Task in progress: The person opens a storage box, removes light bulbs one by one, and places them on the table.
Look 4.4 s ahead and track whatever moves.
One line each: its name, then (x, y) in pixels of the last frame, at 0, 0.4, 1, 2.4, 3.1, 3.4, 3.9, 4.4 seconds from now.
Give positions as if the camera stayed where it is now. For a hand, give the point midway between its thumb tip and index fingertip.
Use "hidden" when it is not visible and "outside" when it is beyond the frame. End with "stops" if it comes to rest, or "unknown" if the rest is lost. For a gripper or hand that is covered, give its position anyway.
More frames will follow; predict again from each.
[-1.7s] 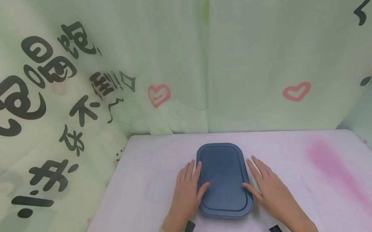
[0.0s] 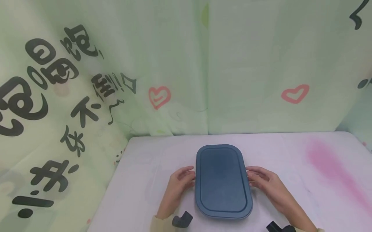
blue storage box lid: (223, 180) (223, 181) (223, 180) (222, 179) (218, 177) (213, 177) (204, 177) (196, 176)
left hand: (199, 169) (203, 174) (201, 170) (200, 170) (196, 168) (192, 168) (184, 167) (178, 168)
right hand: (250, 167) (250, 168) (249, 170) (249, 169) (246, 168) (241, 167) (231, 167) (224, 168)

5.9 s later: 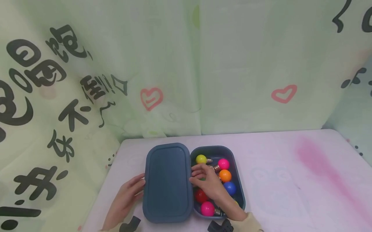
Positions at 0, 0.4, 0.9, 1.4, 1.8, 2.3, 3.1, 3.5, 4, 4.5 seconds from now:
blue storage box lid: (168, 182) (164, 182) (159, 182) (154, 183) (151, 184) (149, 184) (150, 188) stops
left hand: (152, 174) (148, 175) (143, 176) (139, 177) (137, 179) (136, 179) (135, 182) (135, 179) (143, 176) (162, 173)
right hand: (195, 172) (190, 172) (185, 174) (180, 175) (177, 175) (175, 175) (172, 176) (170, 174) (176, 172) (184, 168)

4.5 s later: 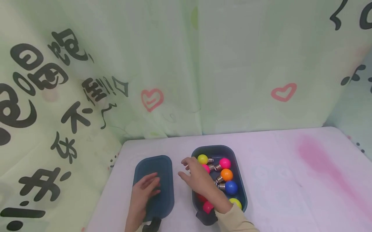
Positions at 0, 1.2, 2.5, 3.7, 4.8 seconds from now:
left hand: (163, 174) (193, 174) (197, 176) stops
right hand: (185, 168) (208, 164) (207, 157) stops

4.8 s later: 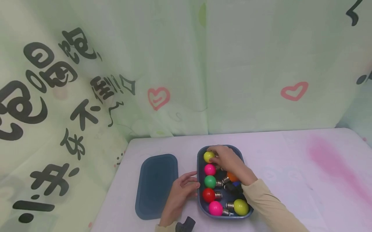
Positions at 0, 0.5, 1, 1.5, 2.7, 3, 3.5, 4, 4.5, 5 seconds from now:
yellow light bulb: (209, 157) (222, 152) (234, 149) (243, 149) (251, 154) stops
right hand: (213, 155) (224, 152) (237, 149) (246, 148) (251, 153) (252, 153) (254, 152) (252, 151) (242, 150) (234, 154)

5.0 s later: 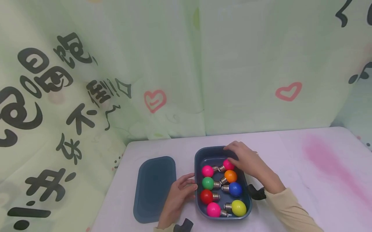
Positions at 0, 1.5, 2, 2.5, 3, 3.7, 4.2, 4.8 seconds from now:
pink light bulb: (209, 171) (207, 170) (206, 169) (206, 168) (210, 165) (220, 161) (230, 158) (242, 158)
right hand: (230, 155) (211, 167) (210, 167) (210, 166) (213, 165) (224, 161) (234, 159) (245, 160)

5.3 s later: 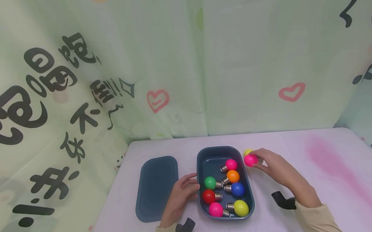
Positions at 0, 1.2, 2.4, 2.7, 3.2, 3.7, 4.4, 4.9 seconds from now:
pink light bulb: (252, 160) (253, 166) (255, 168) stops
right hand: (255, 162) (255, 166) (245, 161) (236, 163) (222, 169) (216, 175) (212, 180) (212, 180)

